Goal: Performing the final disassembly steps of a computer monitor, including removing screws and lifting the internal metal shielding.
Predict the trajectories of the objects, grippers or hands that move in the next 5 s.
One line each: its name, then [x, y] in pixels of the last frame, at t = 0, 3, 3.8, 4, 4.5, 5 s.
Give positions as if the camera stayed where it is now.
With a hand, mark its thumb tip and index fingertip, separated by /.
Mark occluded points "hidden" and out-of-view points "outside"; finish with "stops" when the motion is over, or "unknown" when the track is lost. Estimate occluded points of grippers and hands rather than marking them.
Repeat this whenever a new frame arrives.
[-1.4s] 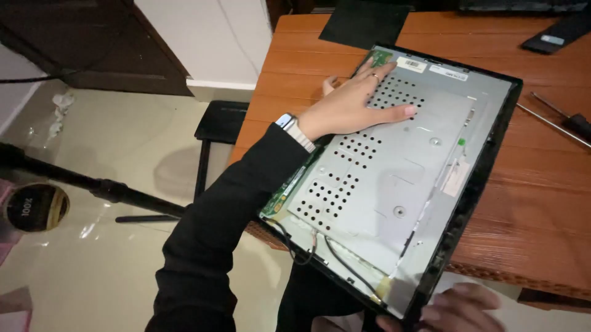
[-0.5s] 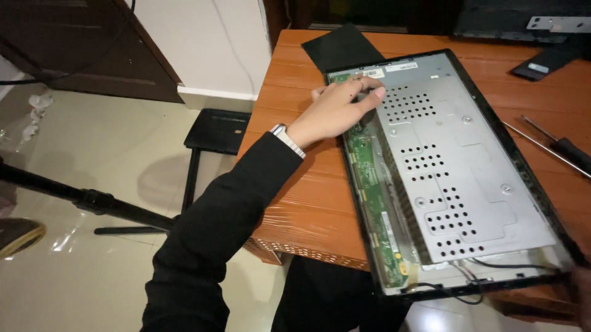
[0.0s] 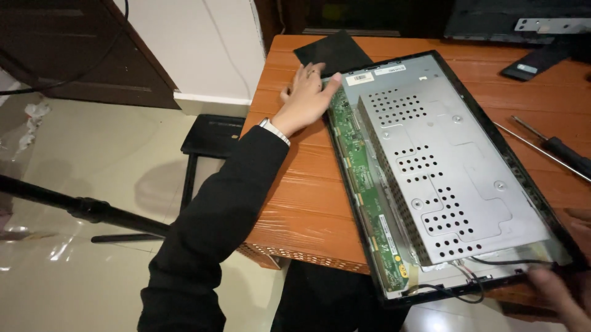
opened monitor panel with metal shield: [439, 175] [444, 201] [449, 198] [445, 203] [457, 194] [463, 193]
left hand: [340, 75]/[325, 65] [388, 136]/[369, 129] [393, 138]/[377, 127] [395, 135]/[381, 127] [389, 196]/[431, 104] [409, 207]/[450, 119]

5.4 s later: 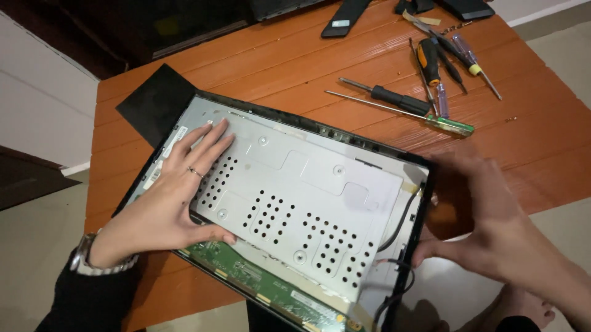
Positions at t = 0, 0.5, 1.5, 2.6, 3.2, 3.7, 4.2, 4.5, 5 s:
opened monitor panel with metal shield: [277, 212] [257, 216] [230, 208] [258, 213] [263, 226] [256, 231] [265, 217] [268, 216] [253, 199]
left hand: [236, 246]/[231, 132] [211, 167]/[200, 115] [167, 131]/[160, 117] [156, 138]/[161, 143] [211, 176]/[163, 142] [183, 156]/[158, 131] [159, 132]/[162, 109] [164, 137]/[166, 111] [139, 133]/[138, 109]
right hand: [415, 260]/[443, 156] [355, 314]/[396, 211] [378, 298]/[350, 283] [396, 259]/[384, 229] unknown

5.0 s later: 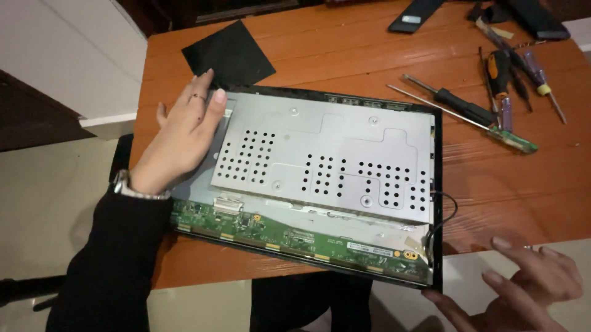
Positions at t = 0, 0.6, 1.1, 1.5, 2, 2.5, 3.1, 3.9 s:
opened monitor panel with metal shield: [309, 180] [296, 173] [301, 173] stops
left hand: [223, 94]/[212, 70] [316, 181]/[320, 137] [342, 201]/[350, 156] [337, 203]/[343, 150] [336, 202]/[344, 150] [333, 201]/[341, 147] [341, 198]/[338, 149] [358, 282]/[393, 267]
right hand: [425, 293]/[488, 273] outside [586, 130]/outside outside outside outside outside [469, 250]/[451, 245]

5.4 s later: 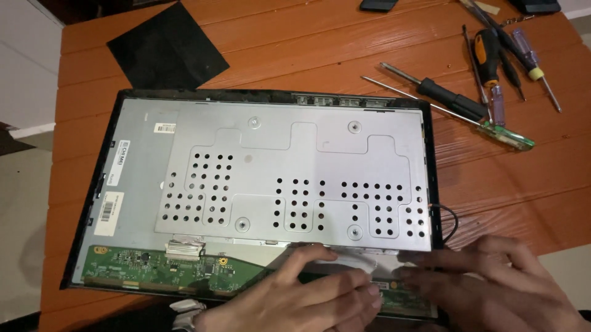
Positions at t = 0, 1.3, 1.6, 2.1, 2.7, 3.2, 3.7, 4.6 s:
small screwdriver with clear purple handle: [536, 68] [536, 68] [536, 68] [536, 68] [536, 68] [536, 68] [536, 68] outside
right hand: [435, 307]/[407, 277] [411, 317]/[408, 278] [424, 299]/[411, 264] [421, 291]/[415, 264] [433, 288]/[425, 261] [576, 74]/[562, 77] [567, 75]/[570, 79] [578, 75]/outside

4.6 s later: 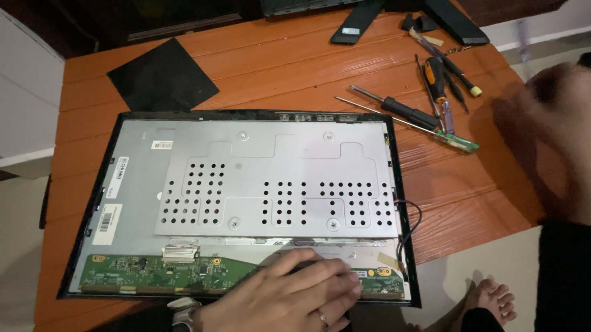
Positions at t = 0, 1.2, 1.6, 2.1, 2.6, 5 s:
small screwdriver with clear purple handle: [525, 51] [436, 234] [437, 239] [435, 254] [433, 263] hidden
left hand: [343, 322]/[362, 291] [337, 321]/[360, 294] [335, 323]/[359, 294] [330, 323]/[359, 292] [335, 325]/[360, 295] [349, 327]/[359, 301]
right hand: [513, 94]/[528, 108] [403, 268]/[405, 262] [408, 276]/[411, 260] [400, 277]/[397, 258] [399, 280]/[399, 267] [584, 79]/outside

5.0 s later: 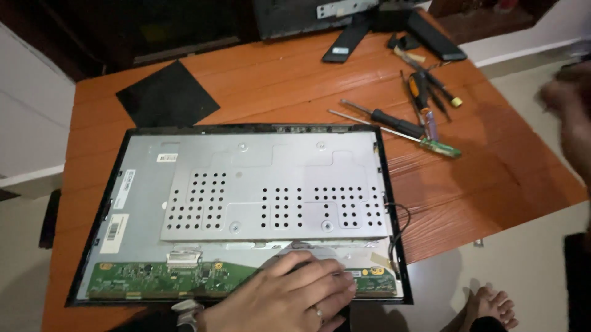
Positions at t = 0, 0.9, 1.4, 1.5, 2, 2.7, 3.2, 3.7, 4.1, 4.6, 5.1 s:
long screwdriver with green handle: [406, 136] [404, 136] [523, 101] [520, 113] [507, 163] [474, 232] [462, 197] [466, 207] [466, 250] [460, 250] [460, 250]
left hand: [345, 317]/[354, 293] [342, 321]/[357, 289] [343, 318]/[360, 287] [342, 319]/[357, 289] [342, 318]/[358, 290] [338, 314]/[352, 290] [336, 320]/[355, 290] [336, 319]/[355, 290] [338, 314]/[355, 286] [334, 309]/[354, 289] [332, 309]/[355, 287]
right hand: [548, 86]/[558, 78] [441, 163]/[443, 143] [464, 245]/[468, 234] [478, 282]/[481, 283] [495, 160]/[497, 157] [439, 242]/[412, 260] [423, 229]/[433, 221] [414, 240]/[411, 235] [400, 275]/[390, 251] [387, 278]/[383, 267] [382, 280]/[382, 265]

